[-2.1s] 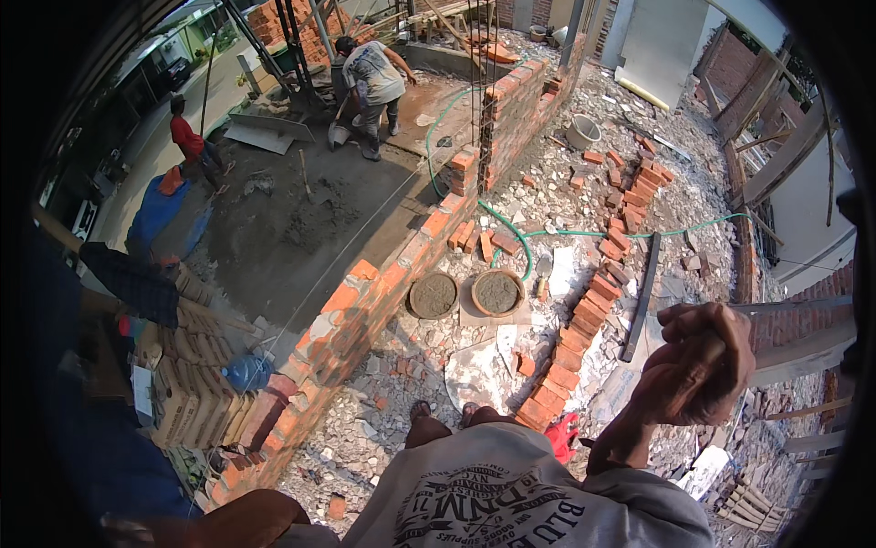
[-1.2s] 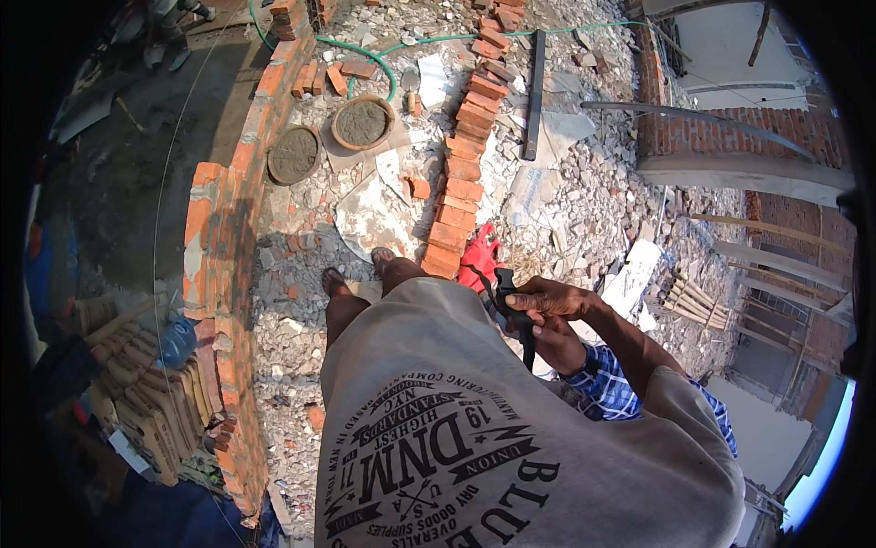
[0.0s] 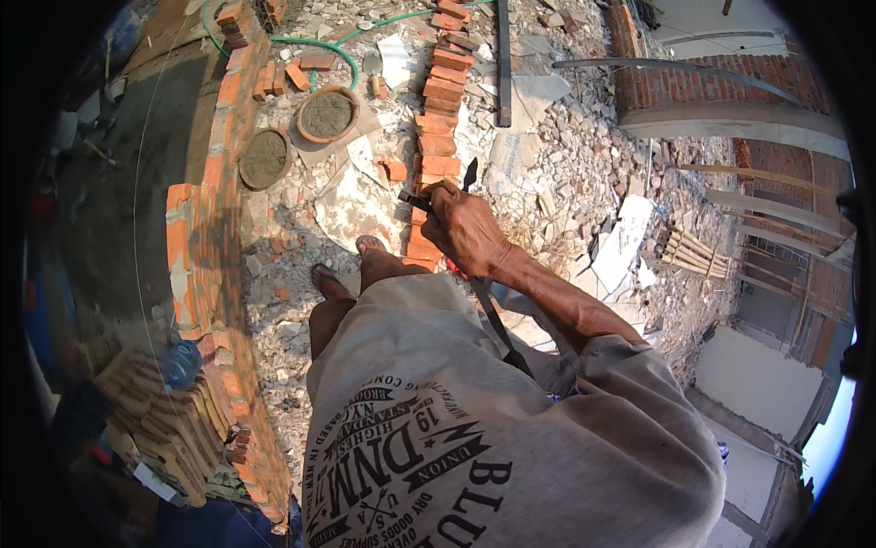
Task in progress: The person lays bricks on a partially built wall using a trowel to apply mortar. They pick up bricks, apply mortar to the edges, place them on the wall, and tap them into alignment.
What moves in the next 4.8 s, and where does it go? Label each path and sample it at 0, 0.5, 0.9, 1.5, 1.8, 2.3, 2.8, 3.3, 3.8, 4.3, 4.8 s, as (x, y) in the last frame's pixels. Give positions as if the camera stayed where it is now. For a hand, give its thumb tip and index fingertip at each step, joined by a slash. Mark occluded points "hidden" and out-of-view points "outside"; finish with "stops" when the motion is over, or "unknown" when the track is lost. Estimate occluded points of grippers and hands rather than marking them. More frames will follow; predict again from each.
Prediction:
left hand: (330, 438)/(330, 434) (321, 453)/(318, 450) (312, 436)/(294, 426) (315, 439)/(291, 419) (320, 443)/(307, 437) (323, 459)/(318, 442) (346, 448)/(337, 442) (314, 439)/(306, 448) (306, 406)/(299, 387) (308, 387)/(305, 358) (296, 368)/(301, 351)
right hand: (428, 227)/(438, 211) (383, 320)/(381, 310) (382, 291)/(382, 287) (358, 297)/(361, 287) (361, 286)/(370, 276) (350, 284)/(361, 270) (347, 283)/(354, 274) (345, 293)/(353, 281) (328, 307)/(332, 291) (323, 333)/(331, 321) (321, 354)/(324, 338)

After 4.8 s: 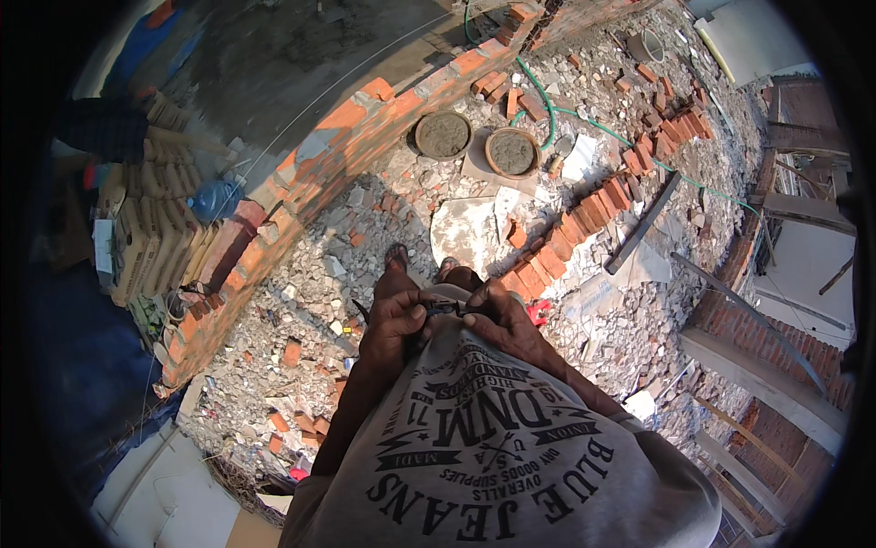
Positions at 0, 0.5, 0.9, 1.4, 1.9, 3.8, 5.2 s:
left hand: (424, 309)/(433, 301) (431, 299)/(443, 295) (447, 300)/(453, 304) (440, 299)/(456, 293) (431, 303)/(448, 291) (426, 313)/(430, 298) (382, 394)/(380, 383)
right hand: (469, 319)/(474, 310) (460, 305)/(469, 299) (471, 297)/(465, 300) (464, 295)/(464, 287) (460, 302)/(452, 303) (453, 314)/(444, 307) (465, 322)/(457, 319)

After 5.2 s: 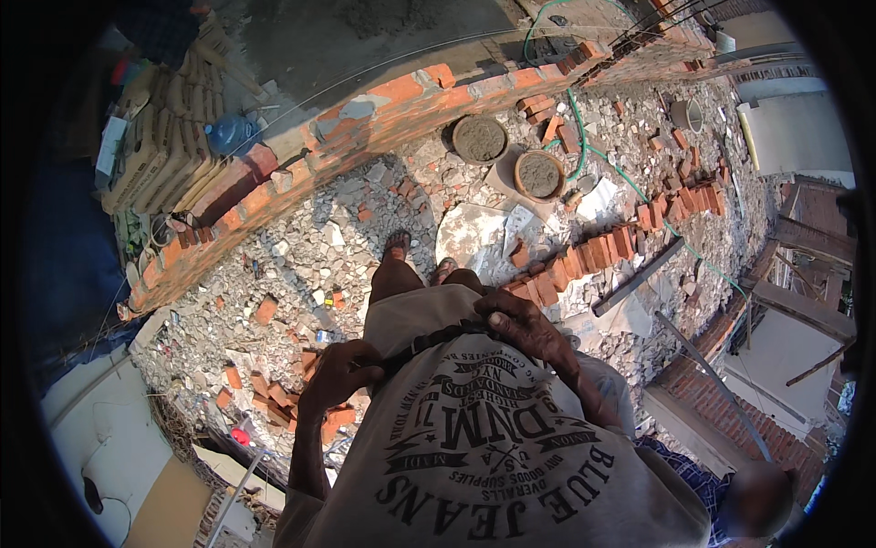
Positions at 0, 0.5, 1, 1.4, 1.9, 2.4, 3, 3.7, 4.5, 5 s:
steel trowel with wooden handle: (584, 186) (584, 186) (584, 186) (584, 186) (584, 186) (584, 186) (585, 186) (586, 174) (548, 144) (552, 140)
left hand: (377, 374)/(376, 362) (386, 384)/(371, 381) (361, 356)/(358, 360) (319, 260)/(321, 261) (385, 157)/(383, 158) (456, 236)/(429, 218) (451, 236)/(430, 213) (455, 218)/(442, 209) (404, 213)/(400, 217) (440, 163)/(430, 171)
right hand: (495, 319)/(481, 314) (516, 299)/(518, 299) (508, 295)/(513, 298) (513, 274)/(514, 279) (508, 283)/(511, 291) (554, 216)/(551, 222) (562, 207)/(567, 206) (585, 200)/(579, 199) (539, 180)/(541, 181) (543, 175)/(547, 177)

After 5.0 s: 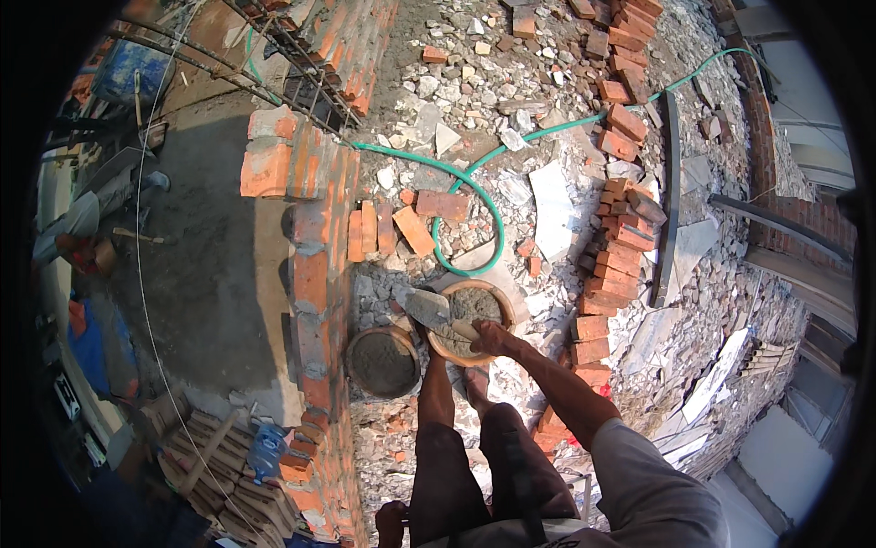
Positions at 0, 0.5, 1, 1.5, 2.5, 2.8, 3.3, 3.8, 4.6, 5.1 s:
steel trowel with wooden handle: (430, 310) (481, 232) (495, 185) (457, 134) stops
orange mortar bucket with wire handle: (471, 322) (511, 266) (533, 192) (525, 191) stops
left hand: (397, 505)/(399, 506) (362, 495)/(366, 495) (350, 446)/(349, 440) (334, 299)/(307, 291) (324, 196)/(289, 190) (330, 182)/(283, 187) (318, 183)/(267, 179) (305, 181)/(269, 181) (306, 189)/(270, 185) (302, 247)/(270, 238)
right hand: (472, 345)/(479, 339) (532, 292)/(538, 285) (550, 226)/(553, 213) (476, 171)/(483, 161) (327, 134)/(318, 125) (319, 128)/(318, 140) (313, 127)/(323, 138) (313, 126)/(323, 137) (313, 133)/(323, 145) (296, 186)/(306, 196)

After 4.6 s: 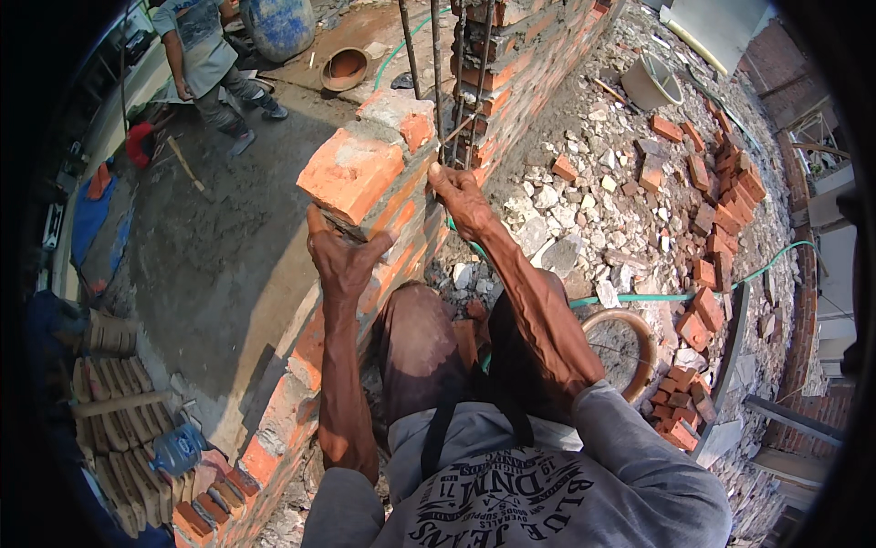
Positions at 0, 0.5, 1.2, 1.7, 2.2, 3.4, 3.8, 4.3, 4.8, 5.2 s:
steel trowel with wooden handle: (561, 256) (561, 256) (561, 256) (561, 256) (561, 256) (566, 199) (400, 171) (385, 167) (385, 208) (386, 211)
left hand: (392, 231)/(348, 196) (343, 303)/(307, 262) (322, 362)/(284, 329) (295, 353)/(270, 333) (264, 354)/(242, 351) (314, 360)/(250, 335) (316, 357)/(275, 333) (322, 355)/(275, 328) stops
right hand: (430, 171)/(427, 195) (380, 219)/(379, 241) (346, 285)/(345, 270) (589, 260)/(595, 242) (647, 348)/(647, 357) (553, 275)/(565, 269) (453, 254)/(454, 219) (438, 260)/(442, 226) (427, 275)/(426, 247) (415, 271)/(422, 256)

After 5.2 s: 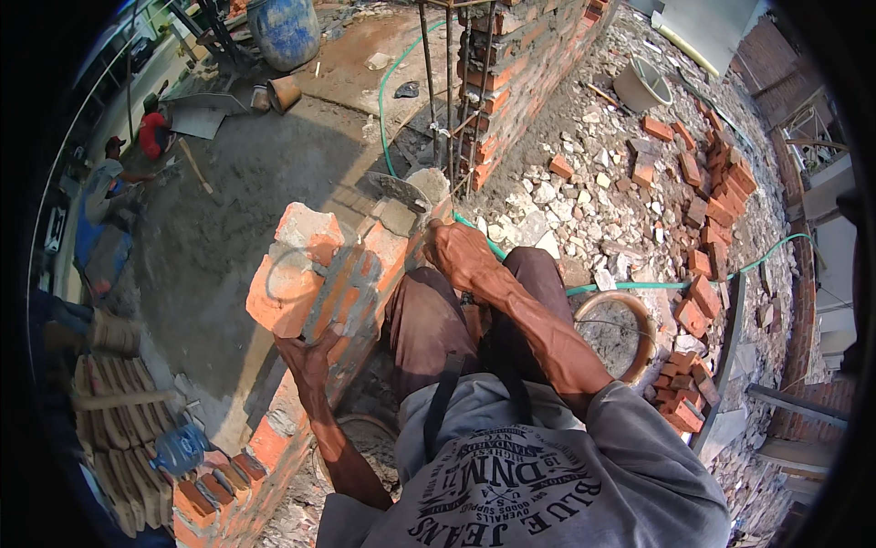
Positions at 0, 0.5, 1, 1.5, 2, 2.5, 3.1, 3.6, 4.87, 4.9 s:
steel trowel with wooden handle: (401, 193) (417, 145) (408, 190) (403, 238) (399, 216) (408, 221) (421, 216) (412, 227) (433, 127) (431, 122)
right hand: (427, 248)/(433, 234) (430, 230)/(445, 224) (421, 246)/(434, 242) (461, 290)/(450, 259) (456, 276)/(446, 241) (465, 271)/(458, 243) (474, 256)/(475, 244) (467, 262)/(466, 255) (455, 204)/(468, 203) (452, 199)/(465, 198)

